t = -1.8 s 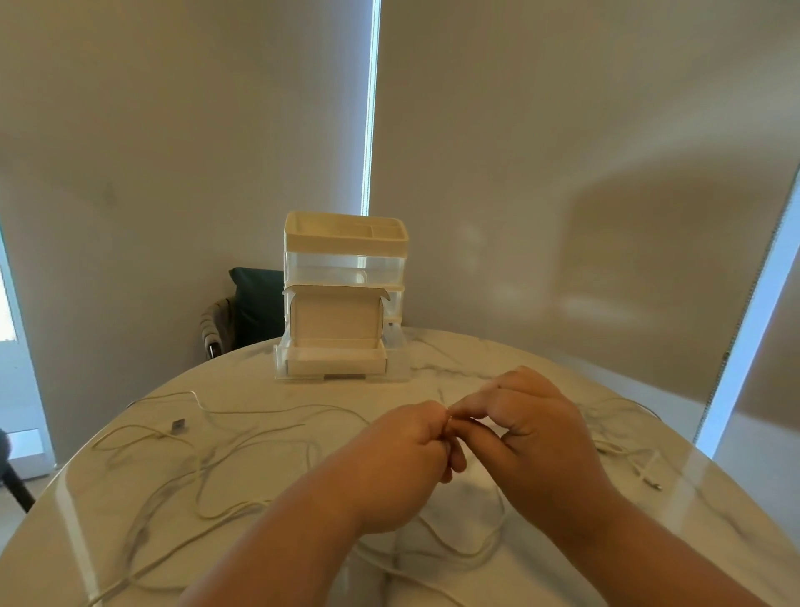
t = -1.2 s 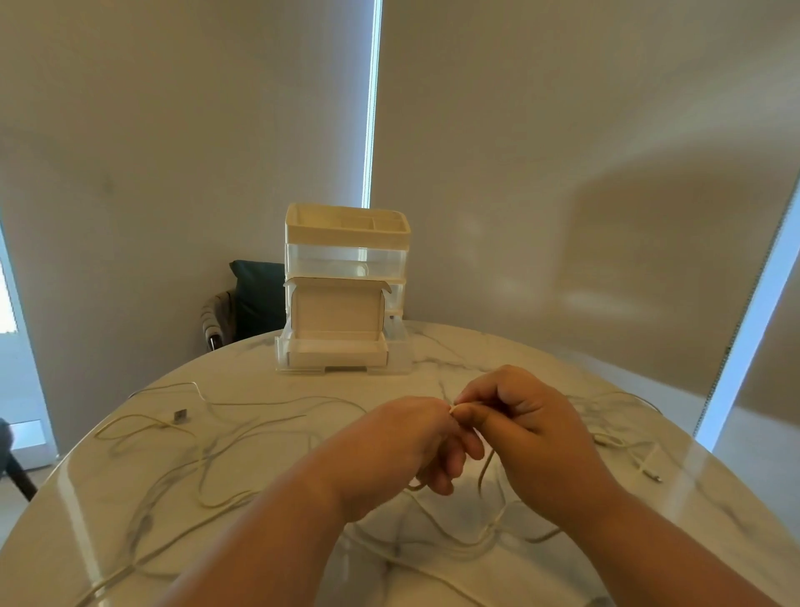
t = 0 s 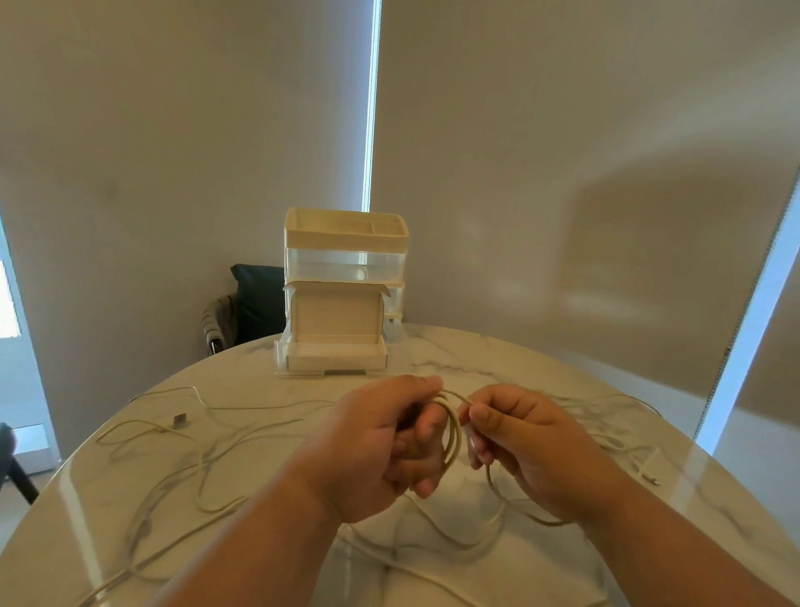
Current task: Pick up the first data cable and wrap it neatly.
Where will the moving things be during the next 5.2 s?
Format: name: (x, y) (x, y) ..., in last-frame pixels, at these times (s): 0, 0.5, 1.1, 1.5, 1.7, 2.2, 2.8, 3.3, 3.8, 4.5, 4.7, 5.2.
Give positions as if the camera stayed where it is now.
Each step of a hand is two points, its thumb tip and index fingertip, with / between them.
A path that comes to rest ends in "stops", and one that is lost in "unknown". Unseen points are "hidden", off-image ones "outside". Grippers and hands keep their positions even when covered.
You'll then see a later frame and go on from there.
white USB data cable: (451, 428) (445, 395) (419, 418) (403, 394) (404, 384) (394, 379) (393, 379) (384, 381) (393, 387) (358, 374) (342, 367) (333, 377)
left hand: (444, 382)/(426, 434) (420, 346)/(424, 386) (419, 349)/(450, 370) (388, 338)/(412, 328) (389, 342)/(419, 329) (381, 342)/(403, 324) (372, 350)/(397, 333) (362, 353)/(385, 335) (376, 364)/(388, 338) (341, 339)/(360, 323) (328, 335)/(341, 317) (321, 346)/(331, 330)
right hand: (462, 401)/(452, 422) (452, 395)/(440, 364) (443, 413)/(413, 391) (423, 441)/(401, 444) (416, 454)/(390, 442) (405, 435)/(402, 406) (399, 432)/(380, 423) (400, 431)/(379, 417) (434, 425)/(413, 420) (404, 453)/(397, 472) (435, 443)/(429, 447) (450, 440)/(454, 450)

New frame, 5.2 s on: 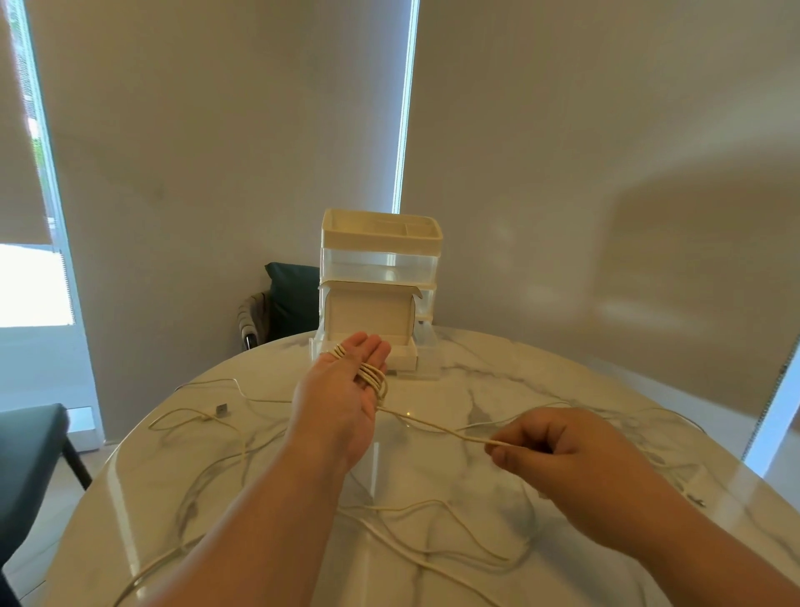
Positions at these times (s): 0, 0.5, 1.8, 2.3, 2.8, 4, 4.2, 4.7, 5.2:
white USB data cable: (371, 378) (482, 415) (473, 424) (451, 414) (432, 406) (483, 436) (473, 434) (471, 421) (417, 397)
left hand: (359, 346)/(369, 332) (491, 415)/(481, 452) (454, 369)/(460, 410) (418, 348)/(429, 364) (403, 345)/(412, 358) (471, 379)/(478, 409) (458, 375)/(454, 403) (445, 365)/(455, 390) (385, 343)/(400, 346)
right hand: (488, 447)/(492, 457) (519, 405)/(510, 403) (484, 428)/(458, 418) (456, 470)/(422, 430) (434, 485)/(424, 466) (489, 399)/(470, 428) (472, 410)/(451, 419) (483, 407)/(465, 423) (433, 464)/(414, 453)

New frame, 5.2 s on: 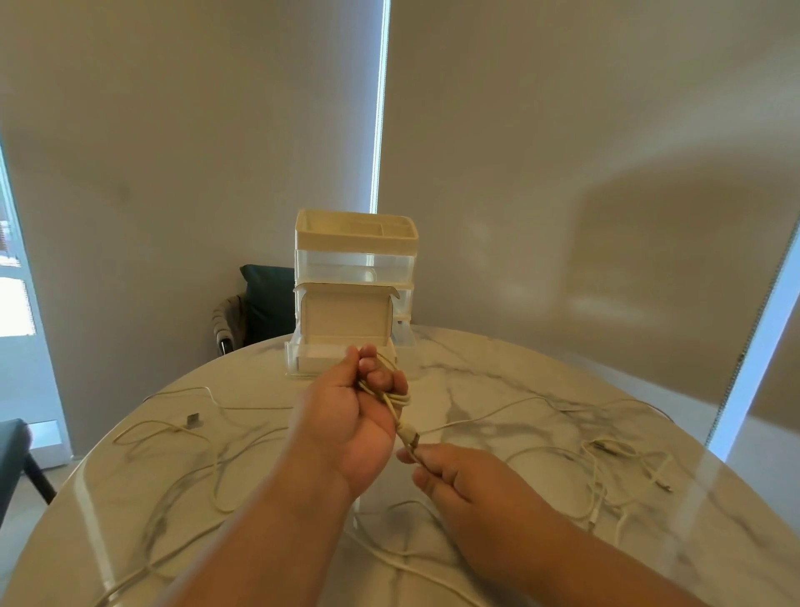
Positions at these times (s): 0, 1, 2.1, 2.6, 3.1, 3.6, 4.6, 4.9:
white USB data cable: (391, 399) (423, 409) (458, 426) (464, 424) (458, 430) (468, 443) (440, 452) (435, 463)
left hand: (358, 346)/(372, 349) (387, 360)/(403, 367) (457, 392)/(478, 434) (469, 477)/(479, 463) (473, 428)/(482, 436) (475, 427)/(488, 445) (447, 436)/(458, 445) (445, 430)/(456, 447)
right hand: (408, 465)/(389, 455) (426, 430)/(424, 461) (456, 434)/(456, 423) (454, 441)/(457, 423) (460, 415)/(462, 410) (478, 432)/(462, 417) (453, 429)/(463, 420) (454, 429)/(465, 423)

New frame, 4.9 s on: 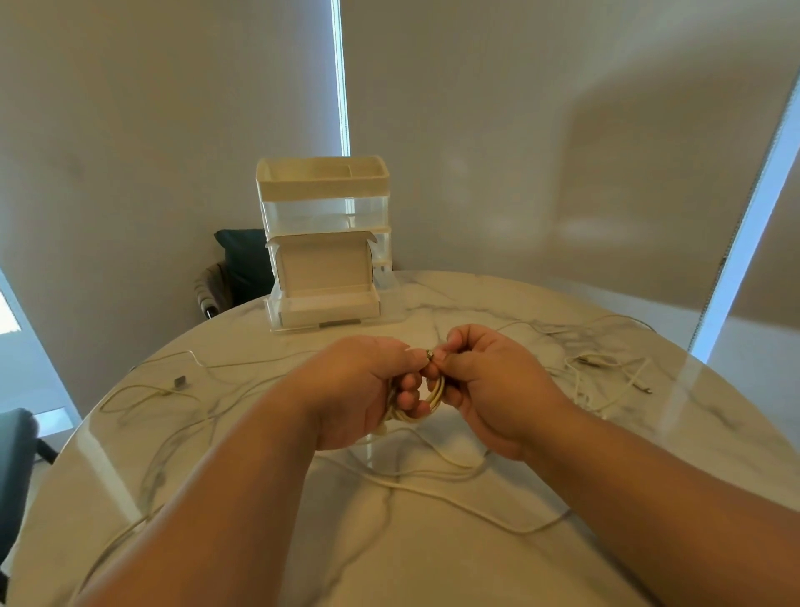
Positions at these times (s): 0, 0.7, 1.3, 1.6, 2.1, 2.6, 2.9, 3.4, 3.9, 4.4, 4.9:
white USB data cable: (419, 390) (410, 397) (429, 370) (431, 361) (410, 330) (442, 336) (458, 335) (427, 356) (436, 357) (461, 328) (424, 335)
left hand: (425, 358)/(437, 373) (418, 376)/(421, 395) (409, 343)/(427, 349) (403, 322)/(414, 330) (400, 323)/(396, 311) (436, 337)/(432, 327) (463, 343)/(454, 344) (415, 328)/(427, 342) (427, 324)/(421, 349) (433, 342)/(430, 329) (391, 329)/(409, 324)
right hand: (436, 358)/(445, 349) (429, 370)/(441, 362) (446, 349)/(466, 345) (452, 346)/(469, 340) (442, 334)/(449, 358) (441, 353)/(417, 354) (456, 356)/(449, 347) (439, 341)/(447, 317) (448, 341)/(449, 336) (464, 328)/(479, 336) (448, 327)/(472, 341)

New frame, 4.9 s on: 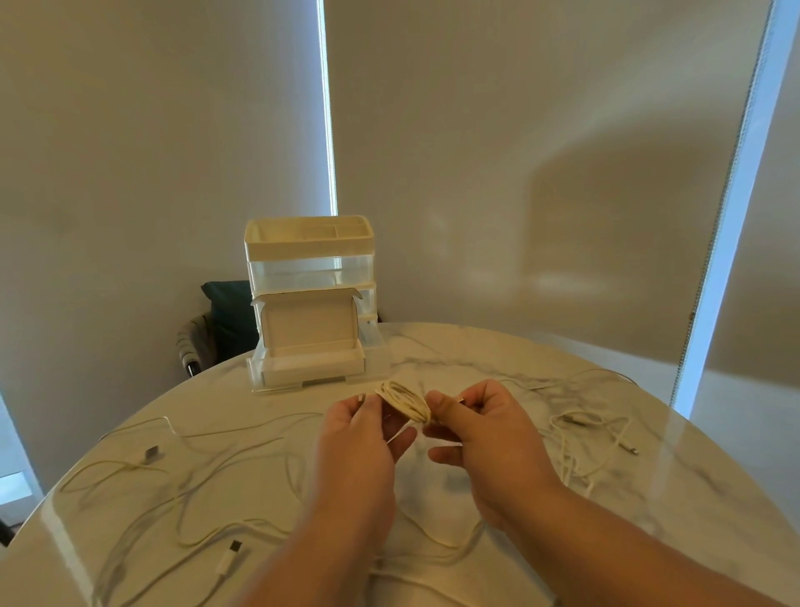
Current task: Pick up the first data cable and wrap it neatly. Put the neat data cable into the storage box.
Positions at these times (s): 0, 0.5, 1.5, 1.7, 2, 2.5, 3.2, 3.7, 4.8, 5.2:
white USB data cable: (405, 402) (421, 422) (415, 426) (414, 431) (406, 437) (362, 400) (322, 347) (322, 341) (337, 355) (337, 355)
left hand: (373, 396)/(390, 391) (410, 398)/(418, 396) (400, 409)/(411, 417) (398, 415)/(409, 422) (387, 420)/(398, 425) (347, 388)/(352, 385) (279, 352)/(272, 351) (283, 360)/(267, 348) (284, 388)/(301, 384) (320, 432)/(313, 438)
right hand: (429, 393)/(453, 406) (427, 400)/(444, 381) (436, 412)/(430, 398) (426, 426)/(420, 412) (395, 487)/(406, 400) (355, 433)/(356, 381) (321, 366)/(330, 335) (329, 350)/(338, 337) (357, 367)/(356, 359) (390, 473)/(383, 465)

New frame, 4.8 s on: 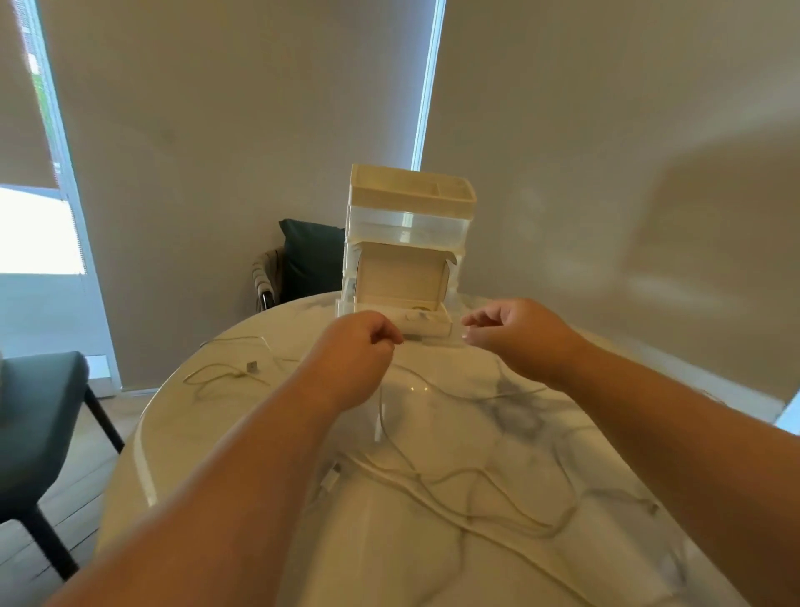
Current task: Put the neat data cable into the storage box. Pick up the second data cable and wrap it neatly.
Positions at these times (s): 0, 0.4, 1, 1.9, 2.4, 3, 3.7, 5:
white USB data cable: (525, 517) (525, 517) (444, 488) (487, 356) (516, 327) (531, 356) (526, 332) (683, 327)
left hand: (390, 339)/(407, 338) (424, 389)/(416, 394) (376, 431)/(386, 437) (352, 338)/(354, 337) (330, 301)/(352, 350) (418, 363)/(436, 374) (470, 374)/(491, 353) (486, 377)/(543, 362)
right hand: (464, 334)/(459, 325) (498, 447)/(493, 438) (471, 472)/(453, 453) (578, 369)/(573, 378) (612, 355)/(605, 377) (579, 372)/(569, 390) (525, 411)/(505, 363) (626, 359)/(600, 351)

